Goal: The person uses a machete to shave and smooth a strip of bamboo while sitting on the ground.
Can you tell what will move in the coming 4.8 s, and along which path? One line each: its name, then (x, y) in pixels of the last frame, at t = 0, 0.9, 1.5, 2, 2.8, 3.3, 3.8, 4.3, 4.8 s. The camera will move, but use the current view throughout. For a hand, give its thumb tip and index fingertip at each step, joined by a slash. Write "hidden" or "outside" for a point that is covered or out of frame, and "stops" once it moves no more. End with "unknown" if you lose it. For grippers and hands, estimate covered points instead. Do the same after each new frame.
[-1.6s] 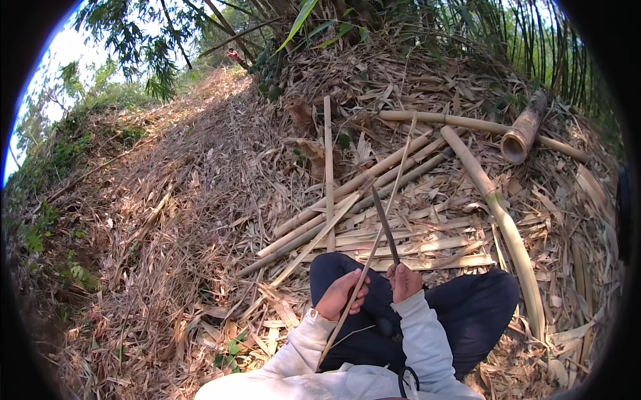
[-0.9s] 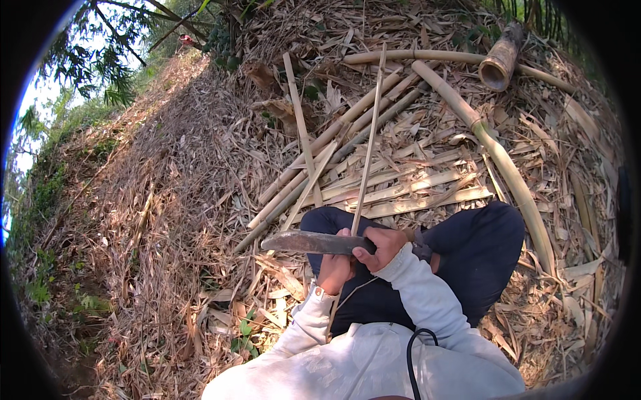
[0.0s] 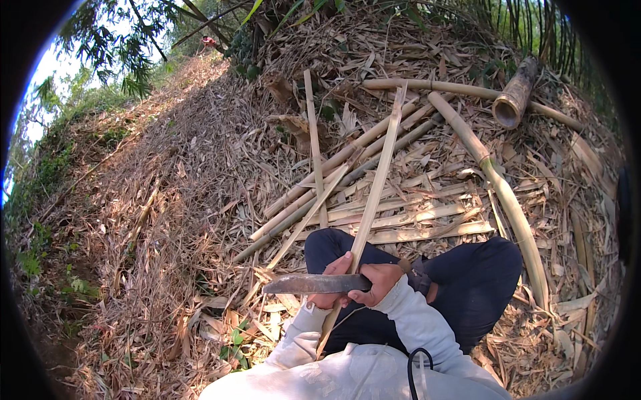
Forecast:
machete with dark steel blade: (335, 284) (342, 285) (336, 295) (394, 243) (353, 292) (402, 214) (383, 190) (392, 165) (356, 216)
long flat pale bamboo strip: (372, 208) (373, 214) (372, 224) (397, 229) (383, 227) (391, 236) (365, 217) (361, 231) (352, 234)
left hand: (347, 253)/(359, 268) (352, 256)/(364, 270) (355, 265)/(361, 279) (366, 285)/(366, 300) (364, 283)/(360, 287) (352, 299)/(351, 318) (331, 290)/(332, 309) (323, 299)/(322, 313) (317, 298)/(317, 314)
right hand: (346, 296)/(365, 277) (350, 293)/(378, 276) (348, 302)/(375, 285) (402, 262)/(417, 266) (364, 301)/(392, 279) (408, 244)/(426, 251) (398, 212)/(420, 209) (407, 184)/(419, 193) (383, 216)/(401, 215)

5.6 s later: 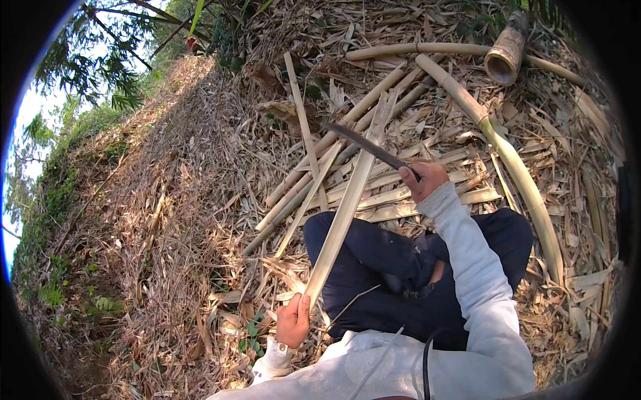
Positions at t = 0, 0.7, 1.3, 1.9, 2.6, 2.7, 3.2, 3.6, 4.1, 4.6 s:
machete with dark steel blade: (379, 152) (425, 140) (426, 150) (393, 136) (339, 217) (328, 256) (351, 194) (341, 257) (327, 263) (344, 216)
long flat pale bamboo strip: (346, 212) (356, 218) (375, 228) (352, 192) (359, 179) (352, 175) (367, 189) (357, 184) (347, 193) (359, 198)
left hand: (307, 296)/(304, 308) (335, 276)/(343, 298) (332, 270)/(365, 291) (332, 236)/(351, 250) (331, 231)/(345, 238) (328, 231)/(342, 241) (337, 249)/(349, 259) (327, 245)/(340, 256) (324, 250)/(335, 260) (327, 268)/(340, 280)
right hand: (397, 171)/(414, 179) (421, 144)/(401, 162) (406, 157)/(410, 171) (394, 171)/(393, 170) (359, 239)/(378, 214) (347, 265)/(365, 235) (369, 216)/(388, 204) (360, 259)/(376, 226) (345, 269)/(362, 241) (367, 224)/(386, 212)

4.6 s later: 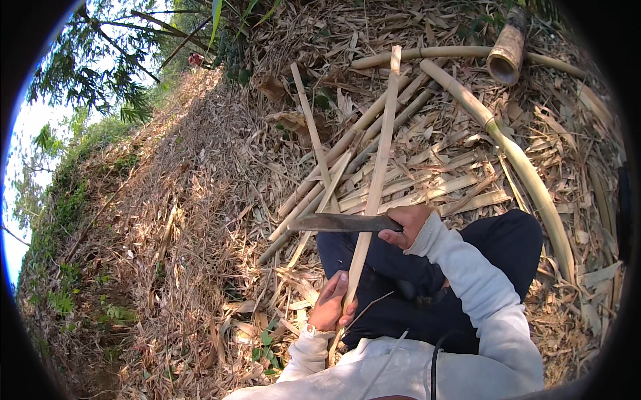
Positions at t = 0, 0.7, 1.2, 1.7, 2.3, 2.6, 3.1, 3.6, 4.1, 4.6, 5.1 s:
machete with dark steel blade: (359, 223) (378, 202) (370, 190) (384, 183) (345, 260) (345, 265) (351, 252) (392, 170) (355, 252) (380, 197) (422, 130)
long flat pale bamboo strip: (373, 205) (365, 229) (373, 230) (374, 206) (363, 209) (363, 209) (368, 210) (374, 230) (366, 223) (370, 243) (372, 247)
left hand: (343, 275)/(355, 286) (333, 290)/(345, 298) (342, 289)/(351, 296) (364, 263)/(365, 256) (363, 254)/(369, 263) (360, 258)/(367, 258) (366, 260)/(368, 276) (365, 278)/(362, 299) (362, 273)/(360, 287) (361, 311)/(349, 325) (356, 340)/(338, 339)
right hand: (381, 231)/(399, 218) (398, 209)/(411, 195) (375, 218)/(381, 214) (370, 226)/(380, 235) (361, 264)/(376, 247) (360, 277)/(377, 251) (365, 268)/(383, 239) (394, 198)/(411, 199) (368, 262)/(389, 236) (395, 201)/(410, 198) (426, 156)/(434, 174)

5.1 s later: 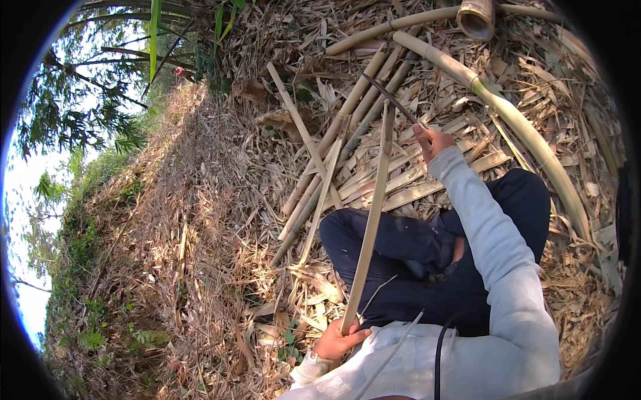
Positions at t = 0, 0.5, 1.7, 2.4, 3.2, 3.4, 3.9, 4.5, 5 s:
machete with dark steel blade: (399, 106) (417, 131) (349, 220) (350, 209) (362, 198) (376, 154) (366, 203) (406, 136) (431, 123)
long flat pale bamboo strip: (371, 235) (369, 230) (363, 230) (355, 232) (357, 237) (358, 239) (355, 228) (385, 228) (397, 215)
left hand: (369, 330)/(351, 332) (368, 305)/(361, 314) (366, 239)/(375, 256) (360, 257)/(368, 273) (361, 262)/(366, 278) (362, 263)/(368, 279) (356, 215)/(368, 232) (381, 227)/(403, 238) (368, 267)/(385, 298)
right hand: (407, 132)/(421, 149) (394, 144)/(397, 159) (361, 237)/(389, 215) (369, 209)/(392, 194) (375, 204)/(400, 188) (391, 167)/(410, 175) (376, 218)/(395, 199) (388, 168)/(403, 178) (407, 137)/(422, 154)

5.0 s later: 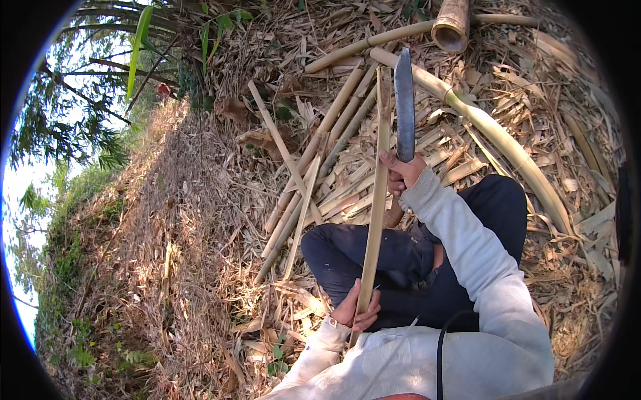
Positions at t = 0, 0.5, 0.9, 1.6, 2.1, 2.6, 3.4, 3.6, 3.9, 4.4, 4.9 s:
machete with dark steel blade: (406, 135) (406, 148) (402, 116) (368, 140) (357, 188) (358, 206) (360, 168) (349, 190) (346, 203) (382, 174) (401, 166)
long flat pale bamboo strip: (376, 225) (376, 228) (377, 214) (343, 213) (341, 232) (344, 242) (299, 221) (278, 213) (244, 201) (239, 206) (253, 210)
left hand: (349, 276)/(368, 306) (365, 258)/(379, 266) (361, 279)/(364, 299) (342, 287)/(335, 298) (324, 309)/(311, 312) (327, 312)/(316, 319) (287, 233)/(315, 243) (255, 190)/(285, 192) (200, 193)/(228, 173) (214, 207)/(231, 191) (253, 240)/(220, 234)
right hand: (383, 150)/(397, 166) (383, 156)/(393, 164) (394, 142)/(404, 154) (376, 165)/(397, 169) (370, 191)/(395, 191) (365, 207)/(395, 199) (369, 185)/(386, 188) (358, 210)/(371, 211) (352, 230)/(359, 235) (370, 219)/(378, 220) (392, 223)/(400, 215)

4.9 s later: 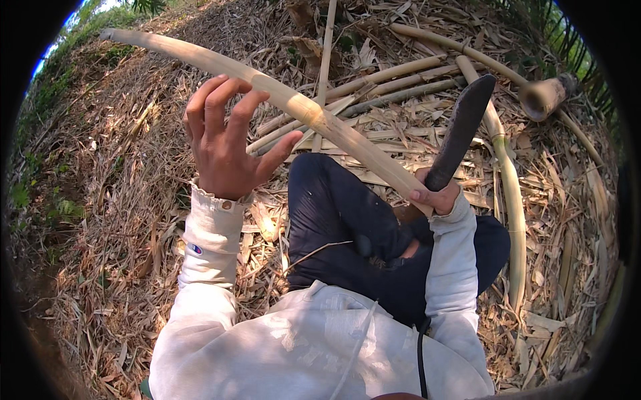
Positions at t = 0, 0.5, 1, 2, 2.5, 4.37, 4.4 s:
machete with dark steel blade: (449, 155) (475, 139) (525, 148) (374, 177) (398, 151) (392, 183) (392, 180)
long flat pale bamboo strip: (285, 98) (304, 199) (339, 187) (364, 193) (369, 191) (372, 203) (372, 200)
left hand: (290, 120)/(260, 92) (308, 224)/(299, 210) (344, 184)/(332, 206) (362, 183)/(372, 201) (357, 197)/(360, 220) (360, 214)/(361, 235) (360, 214)/(361, 235)
right hand: (410, 194)/(417, 192) (463, 155)/(452, 174) (507, 162)/(485, 166) (379, 192)/(406, 184) (399, 175)/(420, 179) (398, 196)/(433, 188) (398, 193)/(434, 186)

